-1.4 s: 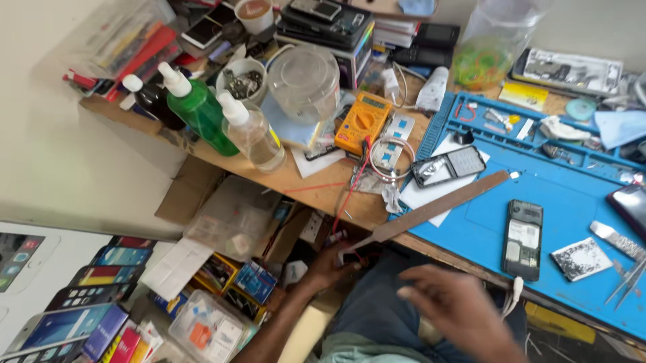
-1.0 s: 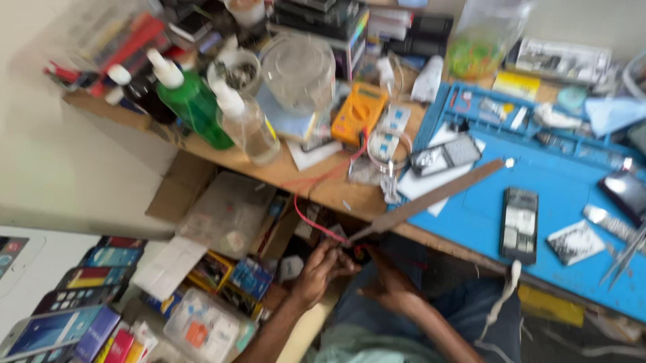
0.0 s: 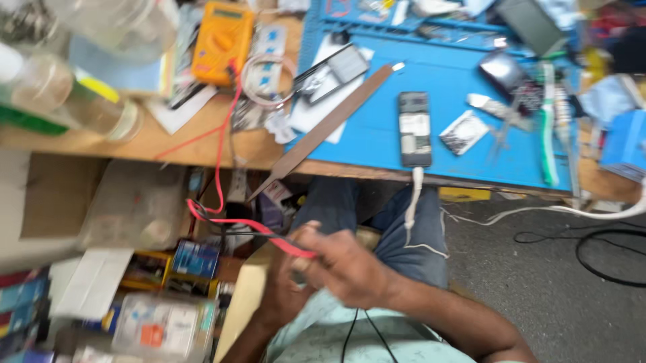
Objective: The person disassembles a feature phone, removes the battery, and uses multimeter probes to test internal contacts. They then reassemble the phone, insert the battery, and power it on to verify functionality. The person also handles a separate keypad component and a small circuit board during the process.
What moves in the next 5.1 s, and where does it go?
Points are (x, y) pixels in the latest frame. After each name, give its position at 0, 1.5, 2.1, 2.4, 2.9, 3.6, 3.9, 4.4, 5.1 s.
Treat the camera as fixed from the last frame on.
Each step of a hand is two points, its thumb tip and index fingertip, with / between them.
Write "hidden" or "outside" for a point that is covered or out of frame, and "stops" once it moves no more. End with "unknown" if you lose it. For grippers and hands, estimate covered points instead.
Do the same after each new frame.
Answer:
red multimeter probe with lead: (295, 250) (375, 152) (384, 156) (386, 156) (394, 156) (394, 149) (377, 157) (392, 143) (445, 89)
black multimeter probe with lead: (288, 239) (465, 154) (447, 159) (444, 159) (444, 173) (442, 174) (473, 184) (473, 150) (493, 140)
left hand: (305, 263)/(305, 249) (395, 157)/(390, 144) (398, 165)/(393, 150) (399, 165)/(395, 152) (404, 164)/(396, 158) (403, 161)/(395, 154) (393, 160)/(395, 150) (411, 142)/(403, 135) (461, 106)/(459, 97)
right hand: (301, 264)/(299, 260) (440, 157)/(445, 149) (421, 166)/(427, 156) (419, 166)/(424, 156) (424, 176)/(429, 170) (425, 158)/(412, 166) (450, 168)/(456, 166) (455, 169)/(477, 138) (478, 130)/(482, 122)

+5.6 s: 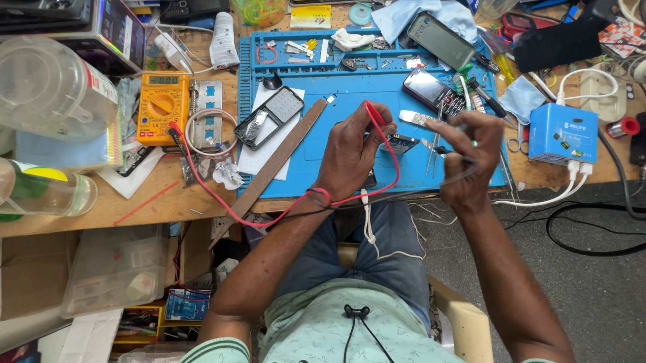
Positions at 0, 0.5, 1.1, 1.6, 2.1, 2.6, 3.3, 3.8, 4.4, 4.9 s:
phone battery with worn white label: (401, 144) (395, 144) (398, 140) (400, 138) (405, 149) (261, 219) (323, 172) stops
red multimeter probe with lead: (376, 116) (377, 113) (391, 109) (394, 108) (321, 151) (242, 246) (306, 197) (310, 205) stops
black multimeter probe with lead: (454, 139) (442, 139) (451, 131) (447, 127) (435, 156) hidden hidden hidden hidden hidden
small thin metal blade: (434, 147) (434, 147) (434, 147) (434, 147) (434, 147) (434, 147) (436, 142) (434, 142) (334, 162) (331, 163)
left hand: (394, 128)/(387, 119) (394, 124)/(388, 115) (397, 120)/(391, 118) (400, 120)/(395, 115) (347, 144)/(354, 132) (260, 217)/(258, 208) (325, 176)/(327, 165) (329, 175)/(330, 162) (331, 173)/(329, 160) (333, 172)/(330, 159)
right hand: (440, 142)/(432, 125) (414, 138)/(418, 130) (430, 136)/(430, 136) (437, 130)/(433, 133) (417, 157)/(422, 143) (339, 284)/(317, 246) (441, 148)/(435, 142) (428, 144)/(421, 139) (336, 161)/(336, 153) (333, 158)/(335, 153)

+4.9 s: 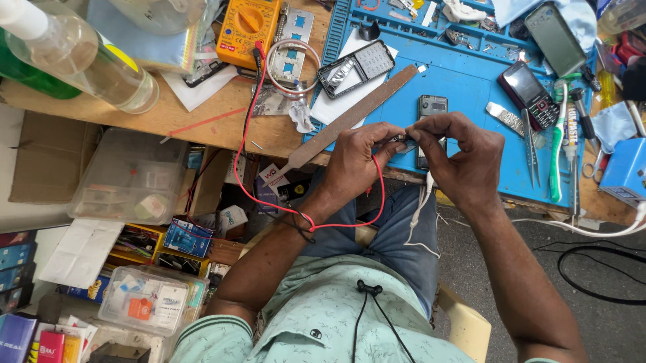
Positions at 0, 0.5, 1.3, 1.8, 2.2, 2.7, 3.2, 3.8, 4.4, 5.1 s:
red multimeter probe with lead: (371, 173) (371, 174) (380, 166) stops
left hand: (403, 146)/(405, 131) (401, 146)/(404, 133) (399, 151)/(394, 143) stops
right hand: (416, 130)/(421, 126) (412, 135)/(420, 130) (414, 146)/(424, 147) stops

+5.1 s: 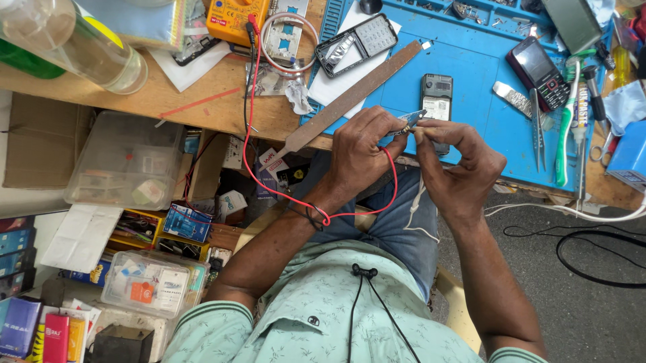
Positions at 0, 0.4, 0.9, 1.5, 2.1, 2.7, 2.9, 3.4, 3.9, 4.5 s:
phone battery with worn white label: (406, 123) (405, 124) (406, 123) (406, 123) (407, 124) (396, 125) (395, 122) stops
red multimeter probe with lead: (384, 151) (383, 151) (383, 151) (384, 150) (384, 151) (372, 158) (370, 160) (369, 160) (369, 160) (372, 152)
small thin metal blade: (413, 128) (410, 129) (411, 129) (409, 130) (412, 129) (407, 120) (407, 118) (406, 118) stops
left hand: (403, 135)/(398, 126) (402, 134)/(398, 128) (402, 134)/(398, 128) (402, 136)/(399, 126) (402, 137)/(400, 127) (401, 131)/(401, 117) (400, 128)/(400, 116) stops
right hand: (418, 133)/(425, 133) (416, 136)/(424, 136) (416, 136)/(425, 135) (415, 136)/(423, 138) (418, 130)/(426, 133) (415, 122)/(422, 118) (413, 118)/(420, 116) (410, 119)/(418, 117) (408, 117)/(418, 116) (411, 109)/(421, 107)

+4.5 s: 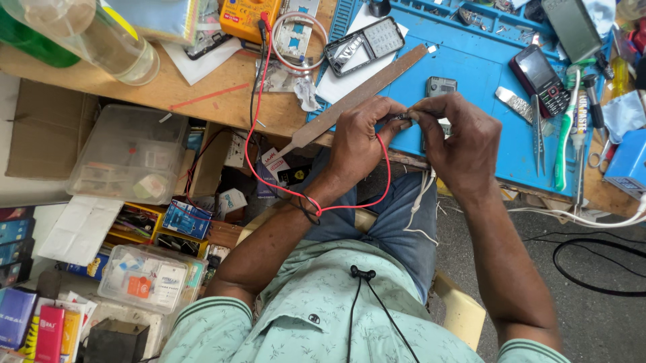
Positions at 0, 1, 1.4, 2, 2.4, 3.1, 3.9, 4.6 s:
phone battery with worn white label: (400, 118) (400, 117) (401, 118) (404, 116) (401, 116) (402, 115) (404, 120) (478, 137)
red multimeter probe with lead: (376, 151) (378, 149) (378, 149) (380, 147) (381, 145) (379, 145) (382, 147) (342, 225)
small thin metal blade: (411, 113) (412, 113) (413, 115) (420, 110) (415, 111) (416, 110) (527, 130) hidden
left hand: (407, 123)/(404, 113) (407, 123)/(405, 113) (407, 122)/(406, 113) (409, 123)/(405, 112) (408, 122)/(404, 111) (407, 121)/(404, 111) (397, 122)/(394, 105) (235, 231)/(248, 219)
right hand: (416, 110)/(426, 108) (418, 110)/(429, 111) (414, 115)/(427, 116) (424, 107)/(439, 111) (418, 110)/(432, 111) (420, 110)/(430, 108) (520, 136)/(531, 117) (480, 146)/(472, 144)

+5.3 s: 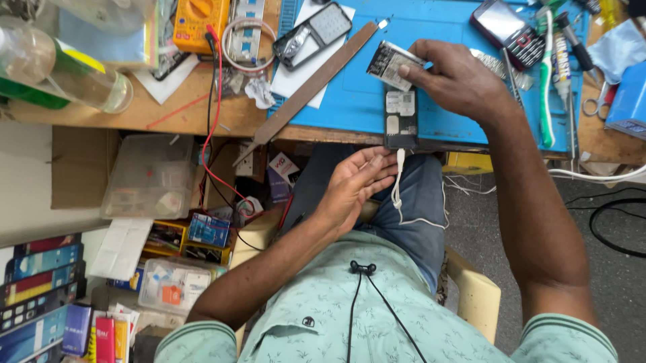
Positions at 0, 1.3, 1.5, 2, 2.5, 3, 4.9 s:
black feature phone without casing: (401, 109) (418, 111) (421, 110) (423, 109) (418, 112) (467, 105) (579, 229)
phone battery with worn white label: (395, 67) (484, 136) (476, 123) (419, 121) (414, 124) hidden hidden
white charging cable: (398, 176) (382, 183) (381, 188) (380, 188) (380, 192) (425, 181) (495, 238)
left hand: (378, 160)/(390, 152) (397, 151)/(397, 141) (397, 151)/(397, 140) (401, 150)/(402, 141) (399, 153)/(398, 145) (418, 159)/(425, 136) (306, 190)/(300, 170)
right hand: (398, 71)/(410, 70) (487, 143)/(495, 122) (484, 136)/(497, 104) (430, 121)/(430, 97) (419, 128)/(419, 100) (457, 135)/(458, 117) (551, 232)/(552, 230)

